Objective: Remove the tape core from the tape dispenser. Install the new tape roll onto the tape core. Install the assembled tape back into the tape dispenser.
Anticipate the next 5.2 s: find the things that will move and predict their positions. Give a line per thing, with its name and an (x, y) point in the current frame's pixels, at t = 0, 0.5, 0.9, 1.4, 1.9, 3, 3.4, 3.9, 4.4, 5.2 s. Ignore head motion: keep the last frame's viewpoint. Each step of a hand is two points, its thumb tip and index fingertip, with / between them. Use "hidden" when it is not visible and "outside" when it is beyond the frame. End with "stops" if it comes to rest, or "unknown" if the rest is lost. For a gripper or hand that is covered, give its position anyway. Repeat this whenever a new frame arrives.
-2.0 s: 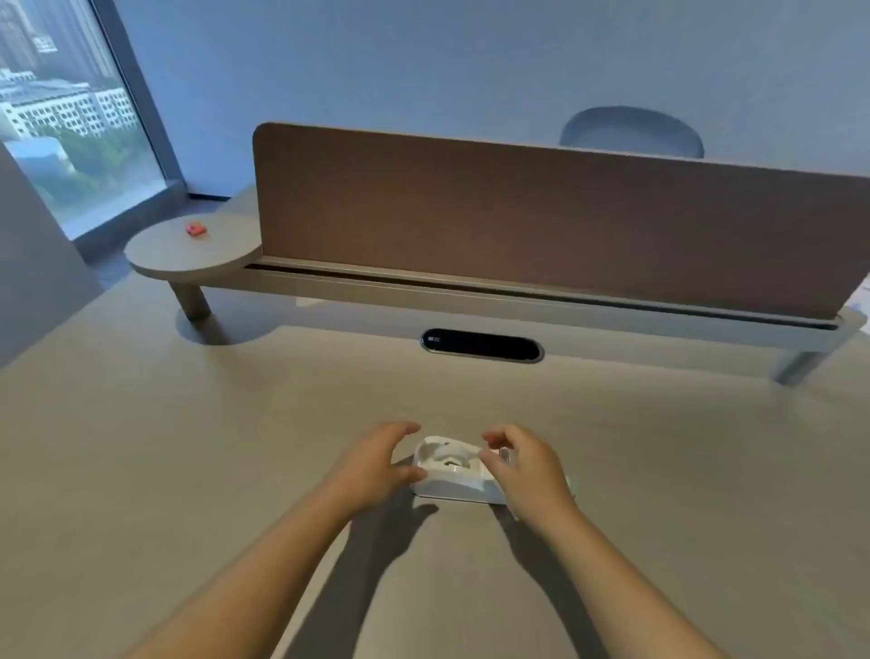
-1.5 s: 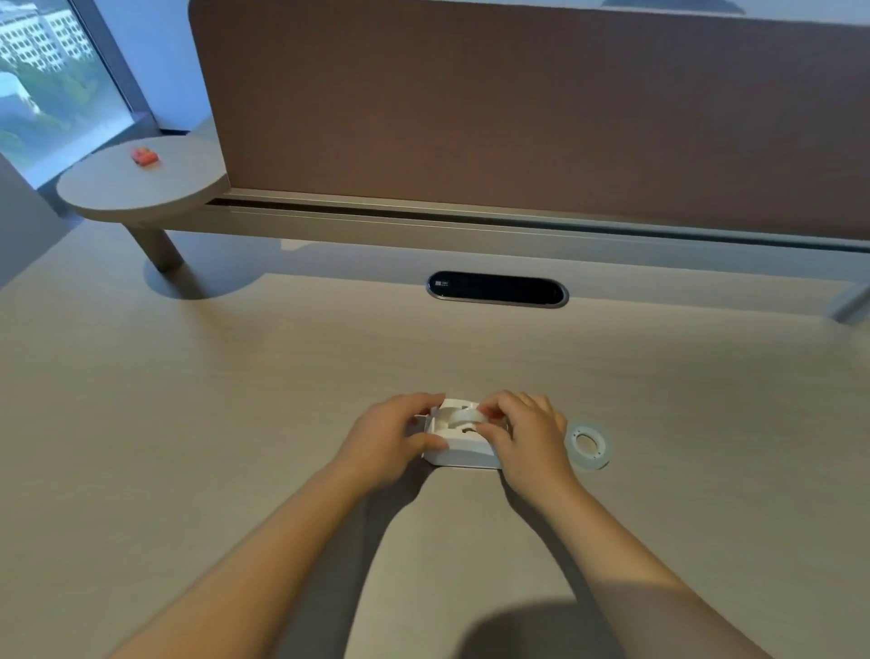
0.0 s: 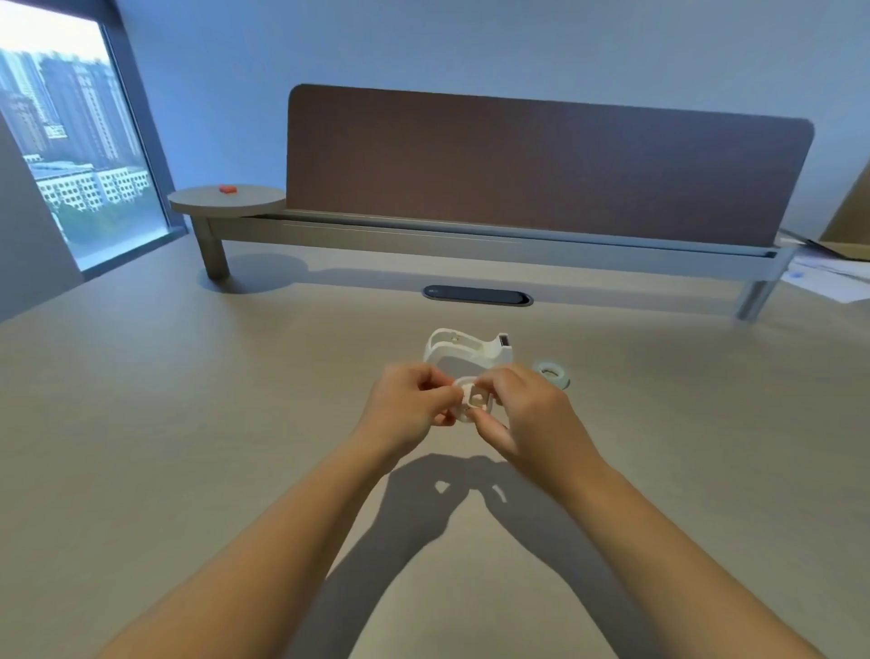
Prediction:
white plastic tape core: (477, 398) (530, 395) (587, 397) (624, 394) (552, 382) (517, 381) (516, 386) (514, 389) (504, 385) (454, 337)
empty white tape ring: (469, 397) (476, 427) hidden hidden hidden (483, 431) stops
full translucent tape roll: (552, 374) (552, 374) (552, 374) (557, 379) (526, 384) (510, 379) (515, 384) (513, 388) (503, 381) (455, 333)
left hand: (463, 383)/(469, 390) (467, 400)/(468, 396) (513, 381)/(508, 367) (549, 376)/(545, 369) (520, 373)/(535, 384) (499, 366)/(510, 375) (510, 370)/(525, 369) (513, 381)/(511, 381) (502, 377)/(505, 374) (455, 327)/(453, 316)
right hand: (470, 410)/(477, 401) (526, 385)/(531, 376) (581, 394)/(584, 385) (616, 396)/(622, 386) (551, 381)/(555, 368) (509, 378)/(513, 373) (517, 378)/(517, 371) (511, 382)/(516, 378) (504, 376)/(503, 366) (474, 356)/(493, 322)

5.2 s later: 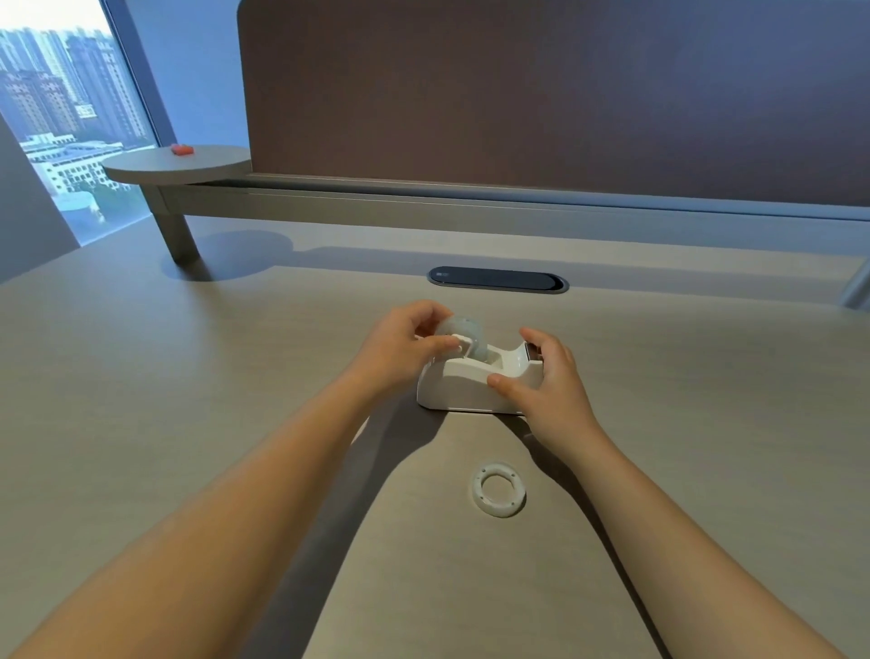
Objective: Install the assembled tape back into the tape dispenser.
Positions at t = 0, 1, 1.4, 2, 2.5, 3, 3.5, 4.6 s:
white plastic tape core: (459, 345) (464, 354) (465, 355) (461, 349) (447, 318) (478, 359) (452, 335) (467, 357)
full translucent tape roll: (461, 340) (465, 347) (468, 348) (466, 345) (452, 326) (478, 352) (452, 331) (471, 349)
left hand: (460, 332)/(459, 316) (451, 327)/(459, 329) (446, 338)/(457, 326) (458, 327)/(451, 326) (442, 312)/(456, 320) (459, 322)/(474, 328) (444, 313)/(444, 302) (454, 330)/(466, 331)
right hand: (488, 372)/(516, 322) (486, 373)/(513, 325) (485, 375)/(511, 327) (488, 372)/(508, 324) (485, 357)/(497, 298) (487, 353)/(488, 347) (489, 366)/(508, 322) (484, 366)/(493, 333)

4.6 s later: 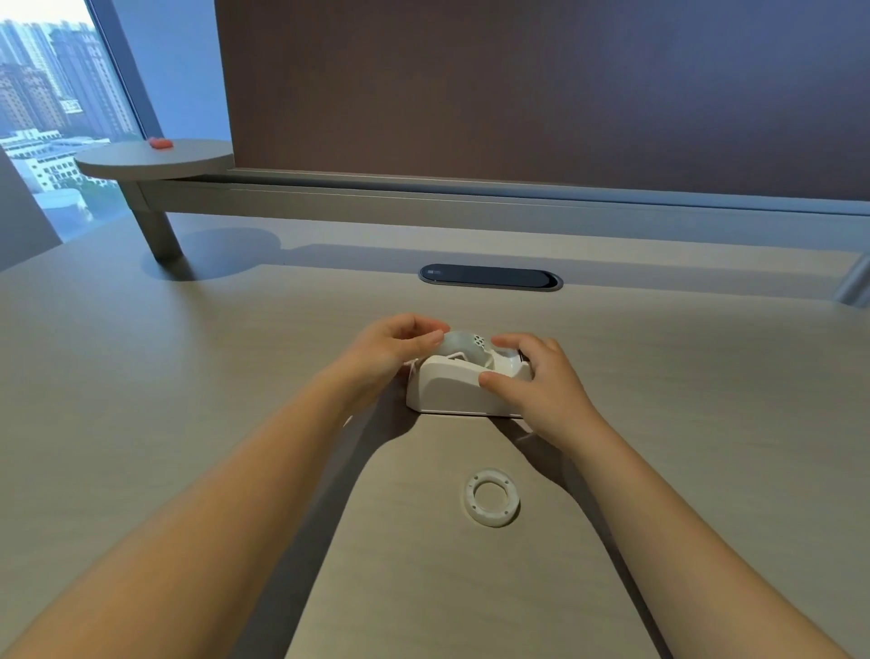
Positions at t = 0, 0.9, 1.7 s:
left hand: (444, 329)/(457, 330) (430, 329)/(439, 324) (432, 328)/(437, 322)
right hand: (476, 367)/(485, 332) (492, 337)/(481, 332) (524, 337)/(538, 338)

